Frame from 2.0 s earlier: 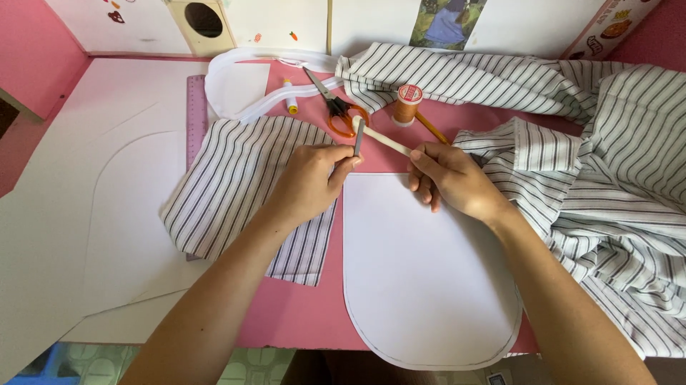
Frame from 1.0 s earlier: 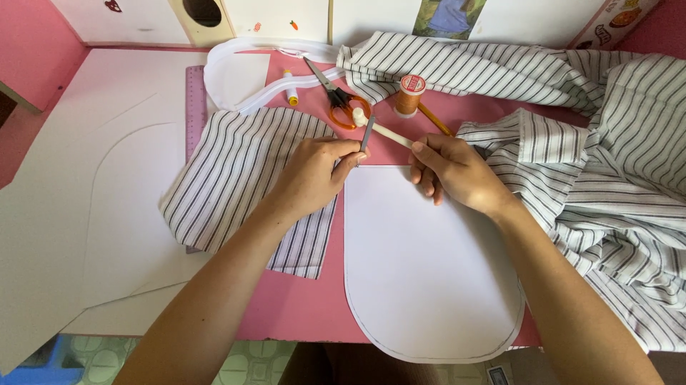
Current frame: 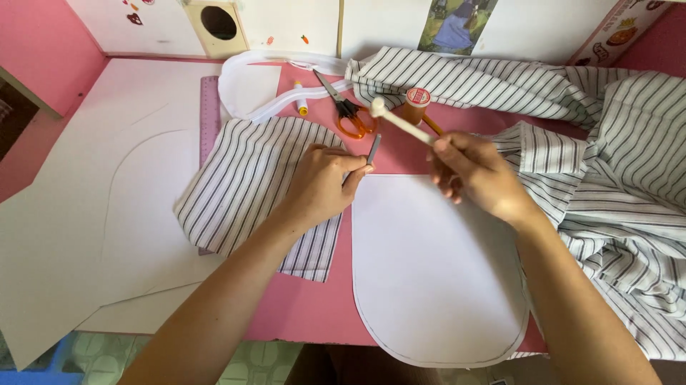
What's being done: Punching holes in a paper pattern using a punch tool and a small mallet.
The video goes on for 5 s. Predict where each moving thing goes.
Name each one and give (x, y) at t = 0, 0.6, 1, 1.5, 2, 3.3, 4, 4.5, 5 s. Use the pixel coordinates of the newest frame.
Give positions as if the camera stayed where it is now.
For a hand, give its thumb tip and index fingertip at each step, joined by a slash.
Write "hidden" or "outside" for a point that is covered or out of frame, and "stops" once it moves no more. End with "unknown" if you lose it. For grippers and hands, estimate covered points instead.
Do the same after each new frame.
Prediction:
small wooden mallet: (409, 127) (478, 116) (441, 128) (438, 145) (434, 143) (400, 149) (398, 148) stops
left hand: (363, 169)/(372, 172) (368, 167)/(357, 180) (367, 166)/(362, 176) (366, 167)/(367, 175) (368, 168)/(369, 173) (367, 166)/(365, 177) (367, 166)/(360, 180) (363, 168)/(367, 174) (363, 170)/(362, 178)
right hand: (443, 140)/(431, 163) (500, 141)/(485, 172) (490, 142)/(486, 175) (487, 143)/(482, 178) (474, 143)/(474, 179) (422, 154)/(416, 178) stops

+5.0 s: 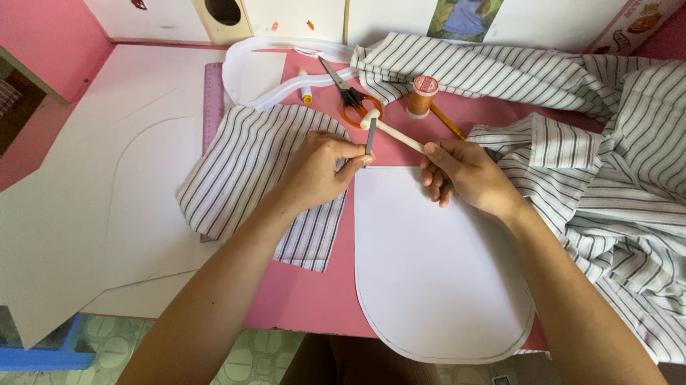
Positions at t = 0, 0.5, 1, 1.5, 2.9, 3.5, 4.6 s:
gray metal punch tool: (370, 141) (371, 146) (375, 141) (373, 144) (358, 131) (367, 141) (368, 137)
small wooden mallet: (401, 136) (423, 128) (431, 130) (430, 134) (424, 123) stops
left hand: (365, 162)/(364, 169) (363, 162)/(364, 166) (371, 155)/(363, 164) (365, 159)/(370, 159) (361, 151)/(364, 159) (365, 161)/(366, 165) (360, 160)/(372, 153)
right hand: (427, 147)/(420, 170) (465, 131)/(462, 166) (473, 140)/(482, 176) (478, 137)/(484, 178) (443, 137)/(431, 170) stops

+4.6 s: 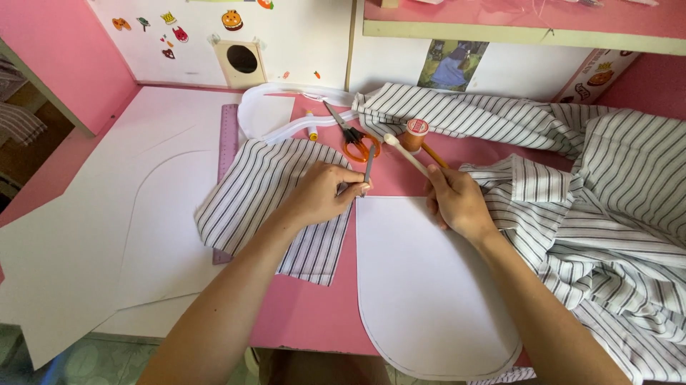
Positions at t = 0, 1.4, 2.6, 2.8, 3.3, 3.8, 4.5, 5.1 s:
left hand: (361, 190)/(371, 184) (362, 191)/(369, 190) (363, 181)/(369, 179) (365, 179)/(366, 186) (367, 178)/(358, 192) (366, 180)/(365, 189) stops

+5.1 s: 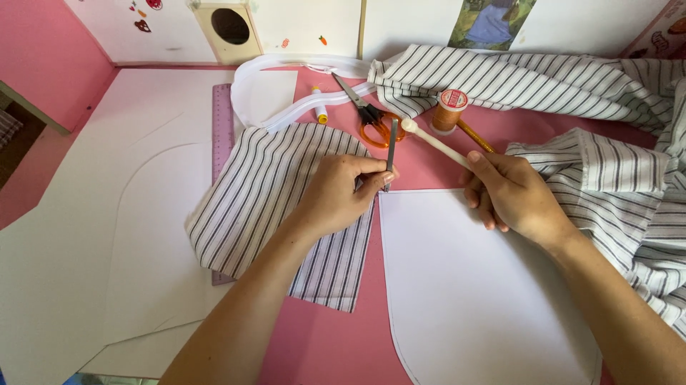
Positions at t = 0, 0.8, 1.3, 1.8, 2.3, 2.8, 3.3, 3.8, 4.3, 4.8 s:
gray metal punch tool: (390, 154) (391, 153) (394, 157) (394, 162) (395, 166) (395, 175) (384, 151) (388, 155) (397, 162) (396, 161)
small wooden mallet: (443, 147) (441, 145) (441, 146) (442, 148) (495, 133) (455, 172) (438, 150) (433, 152) stops
left hand: (392, 173)/(393, 176) (390, 174)/(396, 175) (393, 178)/(394, 180) (393, 182)/(388, 192) (392, 185)/(386, 198) (392, 184)/(387, 196) (386, 171)/(394, 174) (384, 175)/(392, 180) (385, 182)/(401, 177) (385, 182)/(400, 180)
right hand: (471, 150)/(466, 189) (471, 150)/(465, 188) (471, 150)/(466, 188) (471, 153)/(468, 191) (516, 158)/(529, 205) (507, 168)/(526, 208) (466, 154)/(469, 193) (465, 158)/(465, 197) stops

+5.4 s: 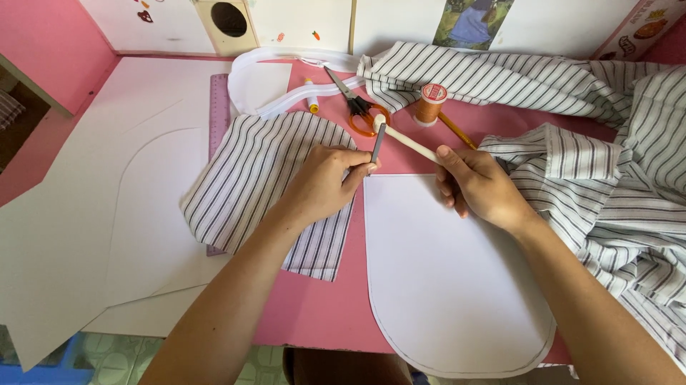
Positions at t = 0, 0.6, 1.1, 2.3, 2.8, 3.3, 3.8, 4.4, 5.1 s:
gray metal punch tool: (376, 149) (376, 151) (373, 153) (365, 141) (371, 150) stops
small wooden mallet: (412, 143) (414, 143) (426, 149) (412, 140) stops
right hand: (440, 147)/(438, 184) (442, 145)/(442, 181) (472, 146)/(487, 182) (440, 143)/(447, 187) stops

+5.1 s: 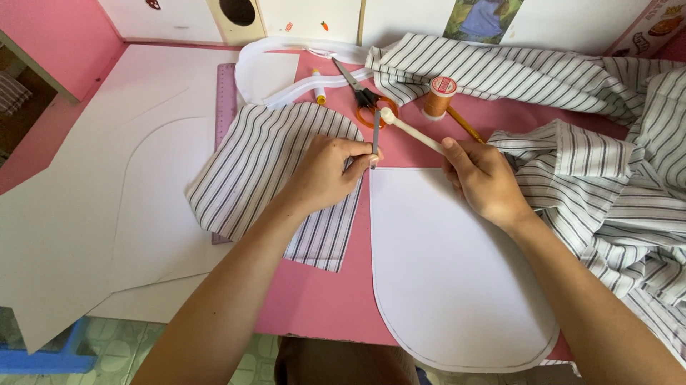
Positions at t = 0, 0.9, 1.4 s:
small wooden mallet: (418, 135) (446, 134) (501, 127)
right hand: (446, 138)/(451, 183) (503, 135)/(510, 178) (513, 137)/(515, 184)

